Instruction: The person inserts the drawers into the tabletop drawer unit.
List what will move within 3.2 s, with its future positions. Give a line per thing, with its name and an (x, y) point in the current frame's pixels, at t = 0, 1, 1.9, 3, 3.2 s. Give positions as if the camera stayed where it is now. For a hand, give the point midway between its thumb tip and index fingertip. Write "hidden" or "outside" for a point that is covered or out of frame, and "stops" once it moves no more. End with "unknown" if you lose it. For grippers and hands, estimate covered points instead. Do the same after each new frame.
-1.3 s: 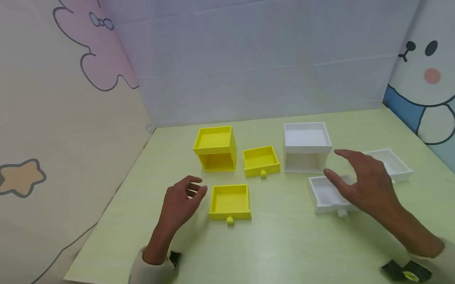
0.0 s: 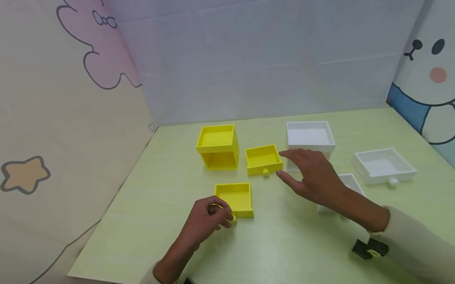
left hand: (228, 209) (226, 223) (232, 216) (229, 214) (228, 215)
right hand: (279, 165) (261, 157) (238, 151) (222, 132) (223, 131)

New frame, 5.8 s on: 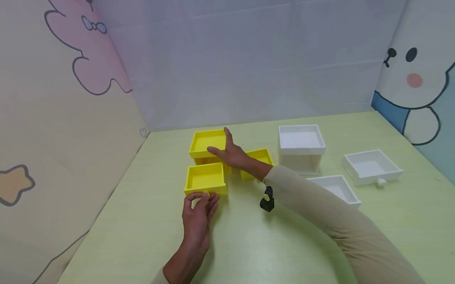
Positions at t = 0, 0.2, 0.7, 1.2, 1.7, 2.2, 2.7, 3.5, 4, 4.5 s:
yellow drawer with knob: (205, 179) (206, 179) (208, 179) (211, 177) (211, 177) (212, 176) stops
left hand: (202, 193) (202, 192) (204, 191) (206, 189) (206, 188) (208, 188) (212, 191) (214, 188) (211, 186) (211, 184)

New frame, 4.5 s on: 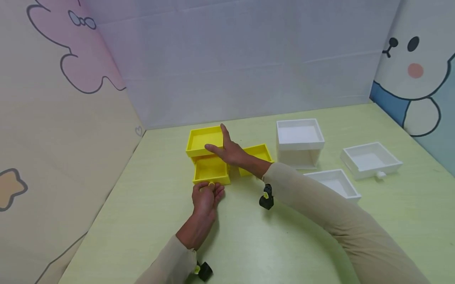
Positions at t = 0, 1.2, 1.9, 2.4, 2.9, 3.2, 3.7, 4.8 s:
left hand: (209, 183) (210, 175) (210, 172) (209, 170) (209, 169) (209, 169) (209, 168) (262, 188)

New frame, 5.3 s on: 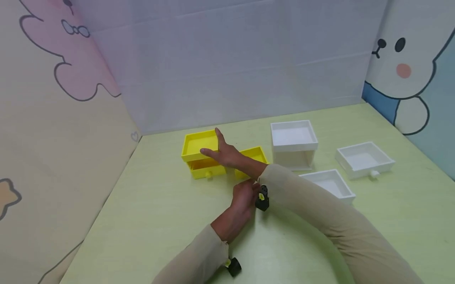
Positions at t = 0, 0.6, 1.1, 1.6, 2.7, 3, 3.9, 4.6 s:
yellow drawer with knob: (252, 157) (252, 157) (246, 166) (241, 176) (239, 182) (238, 182) (224, 180) (221, 181)
left hand: (255, 179) (255, 175) (250, 175) (244, 183) (240, 190) (238, 193) (223, 190) (219, 191)

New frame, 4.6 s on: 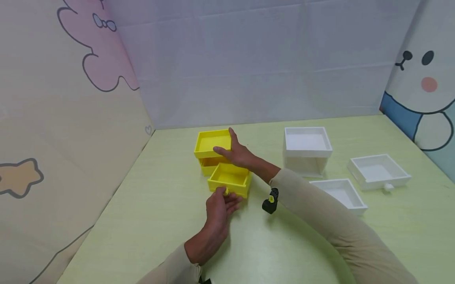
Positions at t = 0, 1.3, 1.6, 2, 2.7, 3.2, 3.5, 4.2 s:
yellow drawer with knob: (230, 179) (212, 172) (211, 172) (213, 171) stops
left hand: (226, 189) (210, 182) (210, 180) (212, 179) (212, 178) (212, 178) (213, 177) (214, 174)

